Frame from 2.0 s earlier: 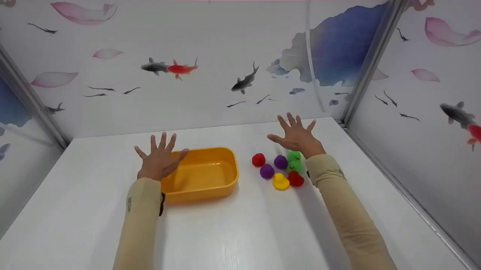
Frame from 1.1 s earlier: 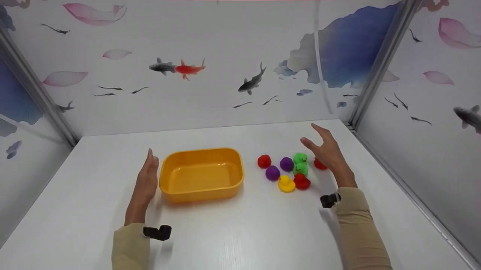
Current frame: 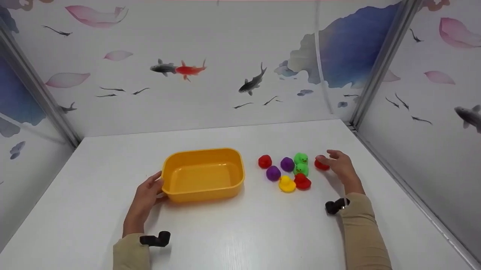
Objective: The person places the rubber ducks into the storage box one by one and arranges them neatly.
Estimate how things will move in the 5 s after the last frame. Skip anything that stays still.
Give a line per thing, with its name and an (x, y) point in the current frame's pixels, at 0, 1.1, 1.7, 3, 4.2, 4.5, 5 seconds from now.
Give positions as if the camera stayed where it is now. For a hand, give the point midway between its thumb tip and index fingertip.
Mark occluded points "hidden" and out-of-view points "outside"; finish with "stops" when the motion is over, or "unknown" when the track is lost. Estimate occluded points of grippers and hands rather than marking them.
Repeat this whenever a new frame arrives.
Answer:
red rubber duck: (322, 163) (315, 156) (296, 149) (245, 155) (197, 162) (190, 163) (184, 168)
right hand: (325, 155) (316, 152) (298, 146) (248, 154) (201, 161) (195, 162) (189, 167)

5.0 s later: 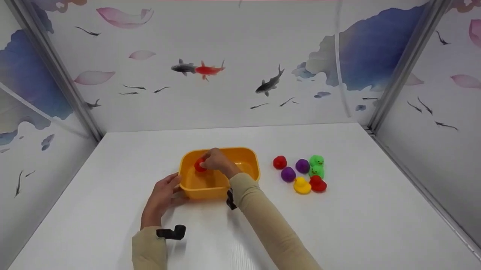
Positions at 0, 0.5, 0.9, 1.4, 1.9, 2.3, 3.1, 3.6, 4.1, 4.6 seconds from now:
green rubber duck: (316, 161) (316, 161) (316, 161) (316, 161) (316, 161) (316, 161) (316, 161) (316, 161) (316, 161) (316, 151)
right hand: (205, 164) (203, 167) (209, 161) (228, 152) (258, 145) (296, 138) (324, 154) (322, 158) (322, 159) (320, 148)

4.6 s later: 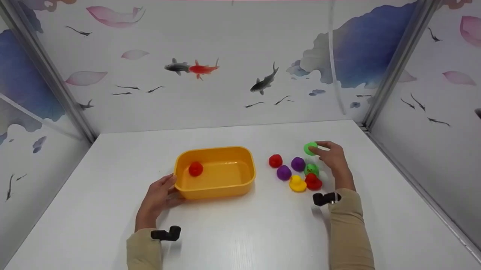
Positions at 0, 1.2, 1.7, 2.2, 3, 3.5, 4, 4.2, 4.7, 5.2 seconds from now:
green rubber duck: (310, 149) (256, 147) (231, 149) (216, 153) (210, 165) stops
right hand: (315, 146) (258, 144) (233, 148) (217, 153) (213, 162) (212, 165) (222, 154) (231, 154) (253, 146) (276, 144)

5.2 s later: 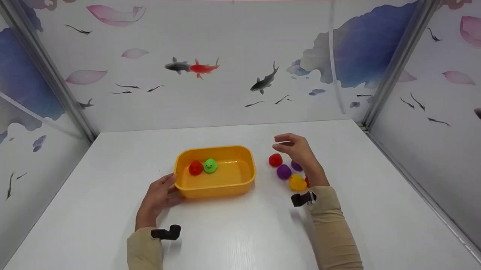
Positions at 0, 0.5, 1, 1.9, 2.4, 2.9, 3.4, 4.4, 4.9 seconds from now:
red rubber duck: (275, 160) (275, 160) (275, 161) (272, 154) (258, 145) (240, 152) (227, 157) (224, 166) (224, 166)
right hand: (276, 143) (279, 151) (277, 157) (276, 152) (264, 144) (244, 151) (231, 155) (230, 159) (248, 155)

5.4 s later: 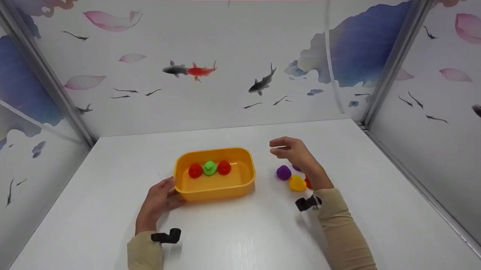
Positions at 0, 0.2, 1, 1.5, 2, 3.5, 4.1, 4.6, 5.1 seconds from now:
purple rubber duck: (297, 167) (297, 167) (297, 167) (297, 167) (299, 163) (262, 153) (243, 156) (237, 160) (238, 165)
right hand: (273, 148) (284, 146) (304, 151) (303, 159) (303, 162) (265, 151) (245, 155) (239, 159) (239, 162)

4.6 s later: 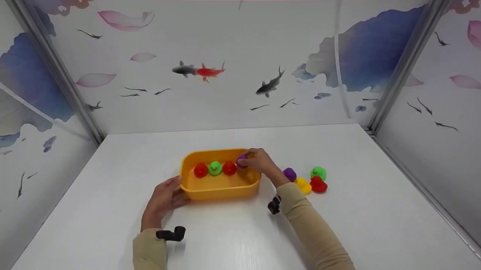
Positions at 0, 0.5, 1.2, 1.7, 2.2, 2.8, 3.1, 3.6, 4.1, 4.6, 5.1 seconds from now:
purple rubber duck: (289, 175) (289, 175) (289, 175) (289, 175) (289, 175) (289, 175) (289, 175) (288, 173) (282, 165) (266, 158) (237, 156)
right hand: (245, 160) (244, 163) (260, 160) (283, 158) (292, 163) (292, 170) (292, 172) (292, 170) (285, 164) (270, 156) (241, 154)

